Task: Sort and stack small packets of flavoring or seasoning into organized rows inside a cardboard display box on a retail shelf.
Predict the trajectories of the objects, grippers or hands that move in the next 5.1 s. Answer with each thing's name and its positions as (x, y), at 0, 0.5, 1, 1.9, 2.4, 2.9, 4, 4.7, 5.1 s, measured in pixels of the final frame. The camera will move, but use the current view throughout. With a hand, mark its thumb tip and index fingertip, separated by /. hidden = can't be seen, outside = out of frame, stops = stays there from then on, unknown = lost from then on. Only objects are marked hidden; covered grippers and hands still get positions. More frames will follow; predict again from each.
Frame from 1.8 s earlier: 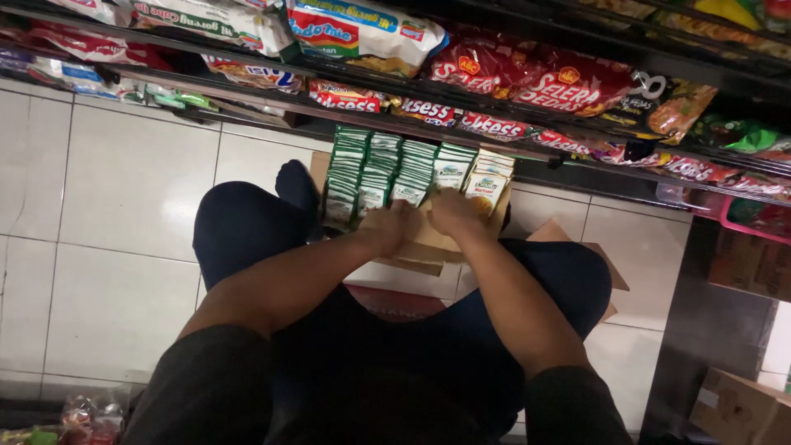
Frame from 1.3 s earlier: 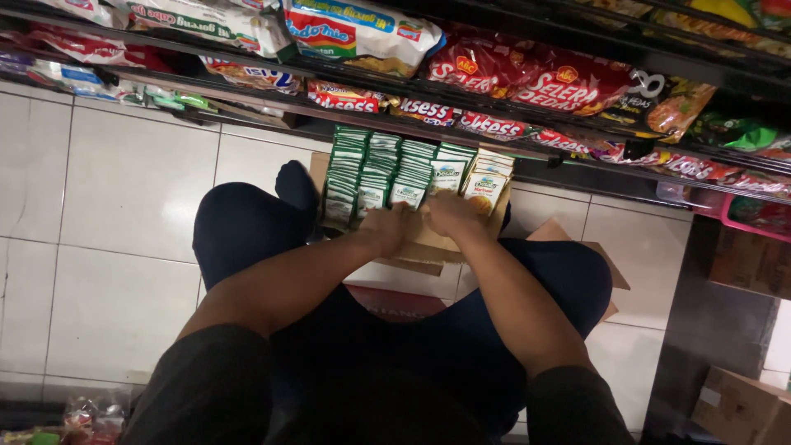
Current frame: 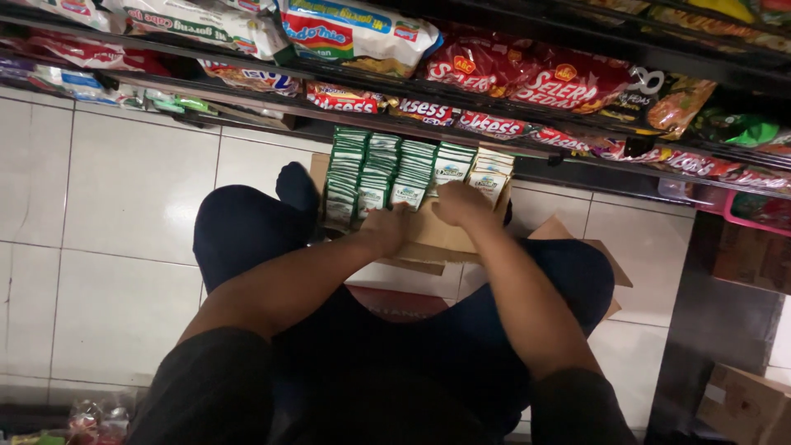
bunch of green and white seasoning packets: hidden hidden hidden hidden (625, 268) (602, 226) (432, 201) (432, 182) (400, 159)
left hand: (396, 233)/(402, 202) (416, 227)/(414, 223) (565, 253)/(552, 248) (625, 291)/(628, 286) (449, 257)/(448, 227) (392, 205)/(395, 164) (422, 203)/(428, 198) (412, 180)/(423, 180) (396, 162)/(396, 148)
right hand: (436, 206)/(444, 201) (500, 198)/(500, 184) (563, 284)/(556, 286) (547, 257)/(559, 250) (631, 277)/(630, 269) (608, 236)/(614, 229) (452, 205)/(455, 194) (475, 183)/(481, 175) (432, 217)/(429, 208)

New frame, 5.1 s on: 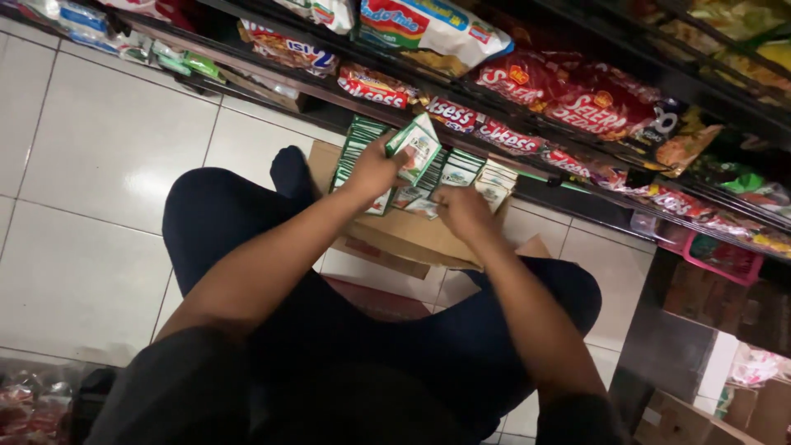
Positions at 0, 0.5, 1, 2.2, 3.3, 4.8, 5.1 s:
bunch of green and white seasoning packets: (417, 148) (415, 150) (413, 150) (414, 132) (420, 153) (426, 165) (439, 186)
left hand: (413, 150)/(412, 137) (413, 152)/(411, 143) (413, 151)/(413, 144) (407, 138)/(406, 134) (414, 151)/(412, 146) (420, 169)/(411, 160) (420, 199)/(408, 194)
right hand: (437, 209)/(435, 200) (416, 205)/(414, 197) (423, 194)/(425, 185) (443, 192)/(446, 186) (446, 176)/(455, 181) (465, 155)/(465, 148) (451, 187)/(453, 176)

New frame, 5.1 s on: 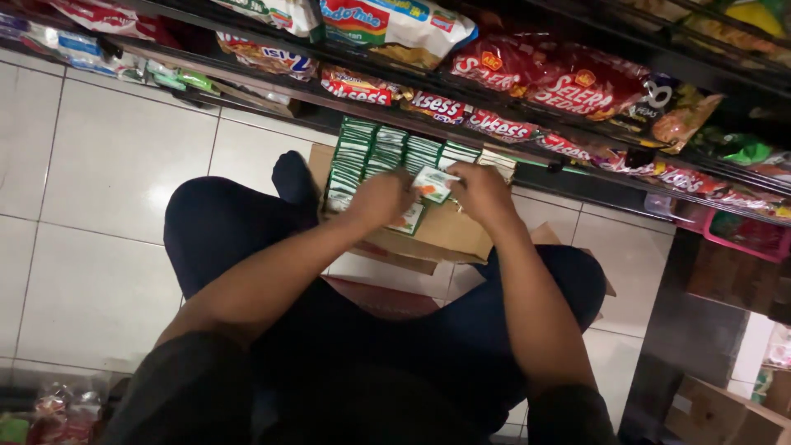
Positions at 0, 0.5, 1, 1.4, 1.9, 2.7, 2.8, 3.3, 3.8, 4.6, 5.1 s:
bunch of green and white seasoning packets: (434, 184) (435, 196) (429, 211) (420, 203) hidden hidden hidden hidden hidden hidden hidden
left hand: (417, 199)/(404, 194) (414, 250)/(418, 238) (403, 238)/(405, 231) (401, 240)/(399, 226) (402, 243)/(397, 241) (395, 236)/(397, 223) (387, 242)/(384, 233) (383, 252)/(378, 229) (383, 255)/(379, 219) (398, 231)/(394, 229) (403, 236)/(398, 227)
right hand: (446, 184)/(447, 173) (450, 194)/(449, 184) (447, 209)/(444, 204) (440, 204)/(438, 205) (424, 202)/(422, 197) (422, 196)/(419, 190) (417, 197)/(417, 193) (410, 228)/(398, 209) (406, 227)/(398, 203) (410, 196)/(412, 187) (412, 201)/(413, 176)

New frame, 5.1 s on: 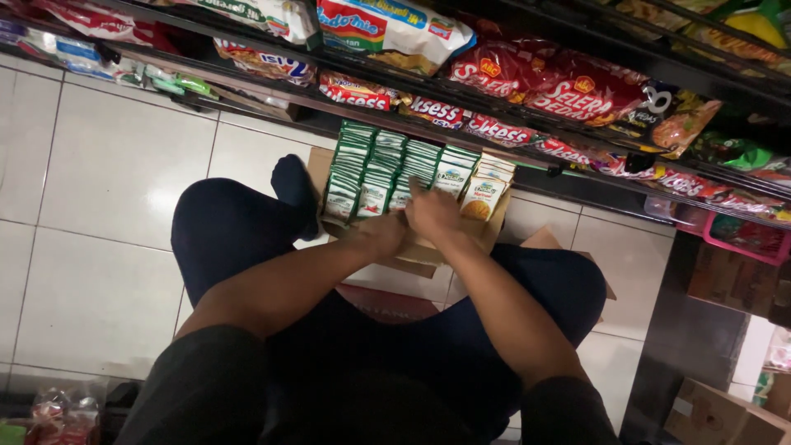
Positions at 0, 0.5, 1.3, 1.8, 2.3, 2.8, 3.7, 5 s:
left hand: (402, 238)/(396, 229) (393, 238)/(393, 235) (395, 240)/(393, 236) (410, 234)/(413, 232) (518, 269)/(513, 262) (613, 292)/(623, 270) (618, 282)/(623, 265) (624, 288)/(631, 270)
right hand: (410, 203)/(411, 178) (407, 203)/(412, 180) (415, 198)/(419, 195) (472, 197)/(470, 192) (588, 273)/(570, 256) (538, 272)/(544, 271) (511, 279)/(518, 279) (588, 304)/(586, 300)

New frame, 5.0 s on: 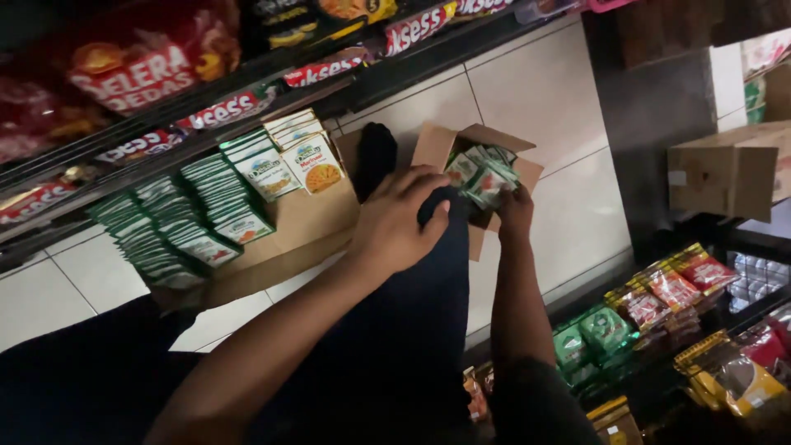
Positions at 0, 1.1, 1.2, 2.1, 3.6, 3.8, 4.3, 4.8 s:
bunch of green and white seasoning packets: (487, 179) (138, 239) (145, 238) (121, 226) (133, 220) (126, 225) stops
left hand: (445, 207)/(445, 180) (115, 252)/(142, 233) (120, 251)/(143, 229) (127, 237)/(136, 227) (138, 233)/(145, 222) (130, 236)/(140, 223) (135, 236)/(144, 226) (136, 240)/(145, 228)
right hand: (506, 186)/(504, 181) (182, 249)/(192, 237) (189, 245)/(197, 232) (232, 236)/(229, 233) (242, 277)/(234, 254) (235, 278)/(228, 256) (238, 279)/(251, 266) (243, 272)/(244, 251)

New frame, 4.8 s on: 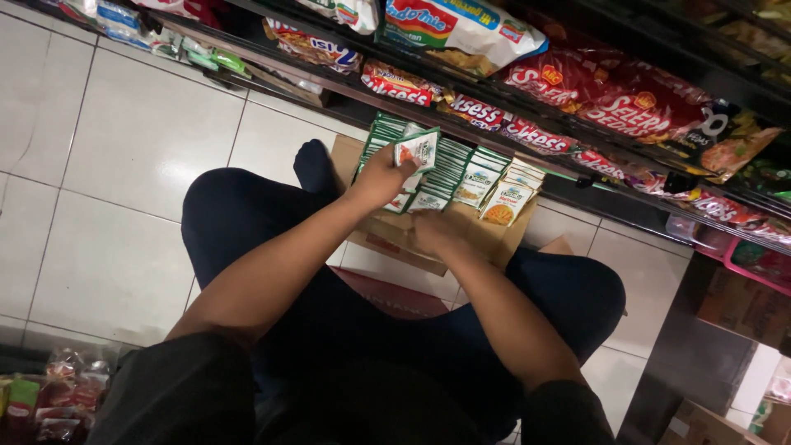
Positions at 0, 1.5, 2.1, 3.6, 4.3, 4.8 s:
left hand: (418, 163)/(421, 159) (414, 169)/(412, 141) (416, 168)/(414, 156) (440, 248)/(435, 228) (446, 252)/(445, 234) (448, 257)/(456, 233)
right hand: (407, 232)/(412, 217) (440, 211)/(429, 209) (437, 209)/(429, 204) (487, 200)/(484, 194) (496, 180)/(491, 176) (462, 209)/(456, 208)

